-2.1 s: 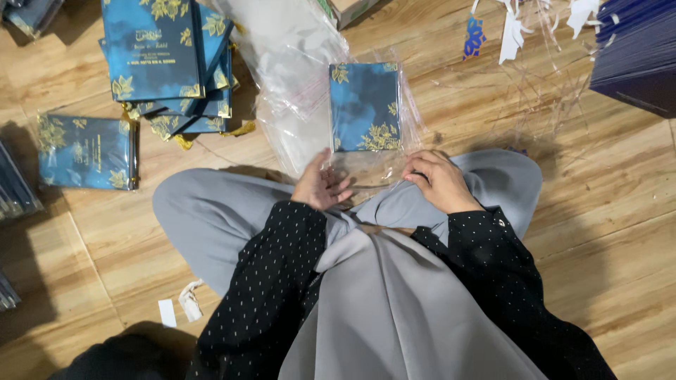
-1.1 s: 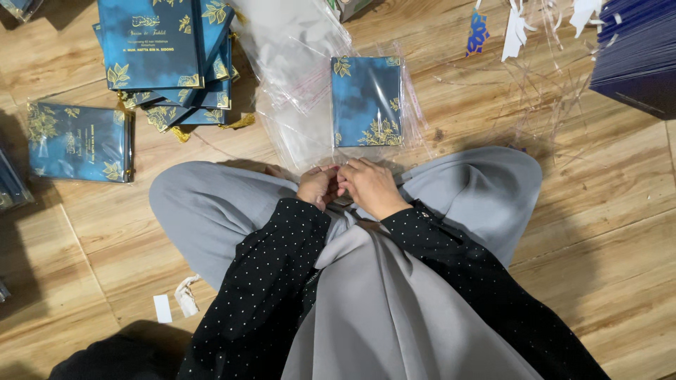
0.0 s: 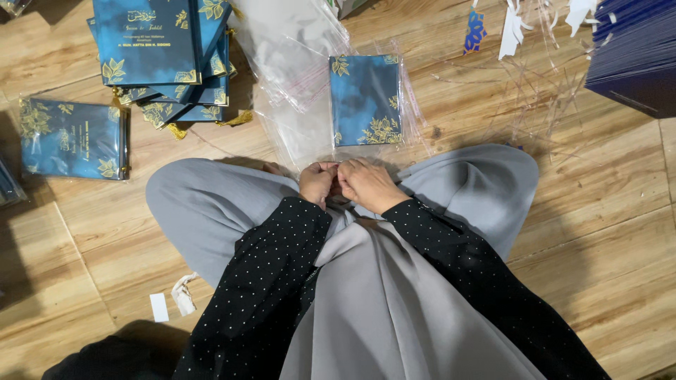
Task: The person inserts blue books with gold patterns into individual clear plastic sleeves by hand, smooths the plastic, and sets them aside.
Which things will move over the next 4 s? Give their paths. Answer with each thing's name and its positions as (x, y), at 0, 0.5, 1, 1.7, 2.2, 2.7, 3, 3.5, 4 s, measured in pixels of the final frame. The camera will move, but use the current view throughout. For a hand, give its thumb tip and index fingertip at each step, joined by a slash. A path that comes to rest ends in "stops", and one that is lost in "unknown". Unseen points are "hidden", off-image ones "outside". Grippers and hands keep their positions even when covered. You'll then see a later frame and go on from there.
blue gold-patterned book in clear sleeve: (365, 101) (367, 102) (366, 101) (365, 100) (367, 101) (369, 100) (368, 103) (402, 133) (390, 152)
left hand: (336, 169)/(336, 167) (339, 167)/(339, 166) (338, 168)/(340, 165) (338, 169)/(339, 168) (336, 164)/(337, 164) (337, 163)/(341, 169) (333, 158)/(335, 162) (349, 119)/(354, 123) (372, 146)/(369, 131)
right hand: (343, 186)/(347, 182) (346, 181)/(347, 175) (346, 186)/(349, 181) (343, 185)/(346, 182) (369, 186)/(371, 185) (487, 158)/(501, 147) (385, 163)/(387, 157) (446, 111)/(459, 113) (455, 130)/(463, 66)

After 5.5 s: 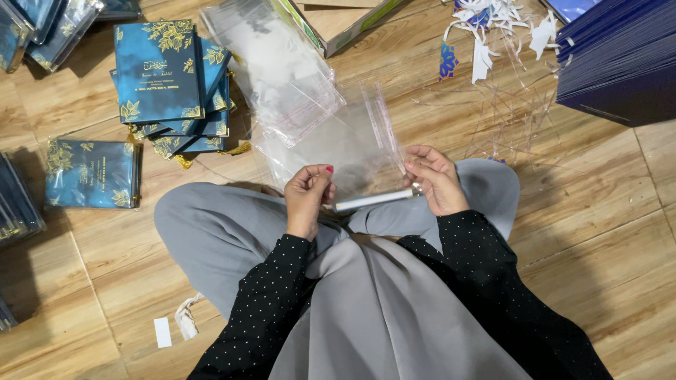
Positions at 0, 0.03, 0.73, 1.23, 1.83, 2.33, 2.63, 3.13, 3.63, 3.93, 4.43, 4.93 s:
blue gold-patterned book in clear sleeve: (374, 202) (374, 205) (369, 193) (359, 176) (343, 154) (171, 127) (73, 161) (82, 151) stops
clear plastic sleeve: (333, 140) (333, 140) (333, 140) (333, 140) (333, 140) (333, 140) (333, 140) (333, 140) (328, 141) (322, 142) (315, 125) (316, 124)
left hand: (330, 172)/(330, 170) (331, 174)/(329, 170) (327, 192)/(331, 186) (333, 192)/(332, 180) (318, 171)/(319, 165) (132, 167)/(123, 163) (50, 187)/(14, 215) (289, 134)/(277, 115) (269, 134)/(259, 129) (261, 115)/(259, 114) (280, 115)/(287, 117) (278, 93)/(273, 98)
right hand: (404, 164)/(407, 151) (404, 167)/(407, 153) (403, 175)/(401, 168) (402, 172)/(397, 167) (379, 165)/(380, 151) (383, 157)/(375, 152) (385, 154)/(379, 151) (367, 164)/(376, 147) (374, 153)/(380, 136) (364, 163)/(367, 153) (346, 133)/(357, 109) (339, 74)/(342, 74)

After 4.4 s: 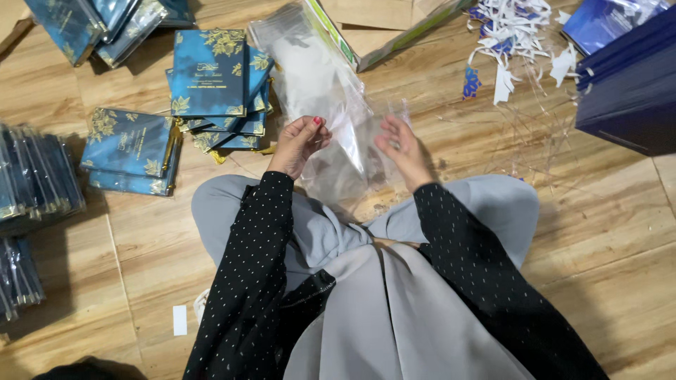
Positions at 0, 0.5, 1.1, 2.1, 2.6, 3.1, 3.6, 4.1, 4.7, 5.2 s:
clear plastic sleeve: (349, 132) (352, 128) (355, 90) (350, 123) (360, 135) (369, 137) (419, 139) (388, 123) (379, 129) (357, 142)
left hand: (318, 120)/(323, 123) (322, 98)/(316, 102) (313, 48)/(312, 48) (329, 132)/(328, 134) (384, 160)/(361, 132) (368, 165)/(364, 157) (327, 145)/(310, 121) (333, 146)/(315, 125) (282, 91)/(255, 68) (204, 106)/(184, 118)
right hand: (378, 140)/(389, 120) (378, 86)/(380, 86) (386, 37)/(391, 43) (383, 144)/(385, 144) (387, 148)/(390, 155) (385, 160)/(389, 150) (442, 156)/(456, 148) (406, 166)/(413, 154) (393, 148)/(401, 138) (398, 153)/(417, 142)

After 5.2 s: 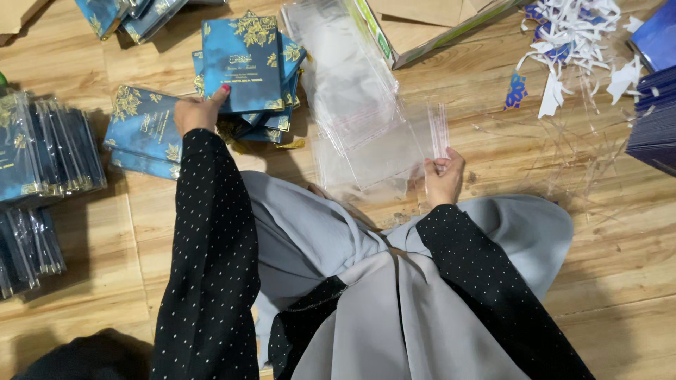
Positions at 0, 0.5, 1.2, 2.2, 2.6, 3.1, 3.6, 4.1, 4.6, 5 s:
blue gold-patterned book with tassel: (244, 64) (353, 139) (412, 190) (422, 172) (415, 176) (418, 192) (484, 172) (430, 159) (462, 164) (430, 165)
clear plastic sleeve: (386, 151) (424, 147) stops
left hand: (228, 92)/(206, 102) (312, 115)/(306, 111) (371, 147)/(367, 152) (416, 132)/(410, 111) (411, 140)/(406, 125) (429, 146)/(426, 131) (384, 162)/(375, 140) (365, 130)/(364, 144) (401, 163)/(383, 128) (387, 144)/(387, 140)
right hand: (425, 160)/(447, 149) (428, 141)/(435, 121) (447, 172)/(441, 168) (455, 165)/(451, 156) (458, 163)/(456, 151) (432, 152)/(431, 168) (504, 142)/(485, 144) (471, 138)/(465, 143) (493, 147)/(482, 154) (464, 146)/(455, 152)

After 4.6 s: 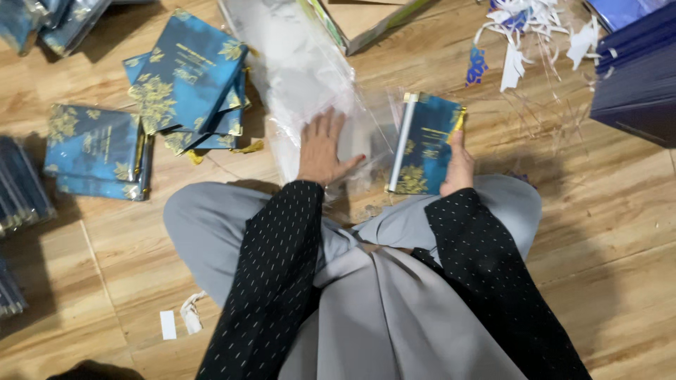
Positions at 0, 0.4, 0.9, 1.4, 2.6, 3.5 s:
blue gold-patterned book with tassel: (428, 146) (395, 151) (378, 185) (427, 149) (417, 143) (415, 144)
clear plastic sleeve: (364, 142) (364, 142) (364, 142) (364, 142) (358, 150) (324, 139)
left hand: (362, 152)/(340, 117) (343, 136)/(345, 131) (330, 144)/(351, 160) (357, 175)/(345, 122) (311, 134)/(318, 133) (263, 88)/(238, 59)
right hand: (455, 126)/(447, 133) (426, 128)/(419, 135) (391, 152)/(392, 158) (447, 135)/(431, 135) (446, 131)/(440, 135) (448, 133)/(441, 135)

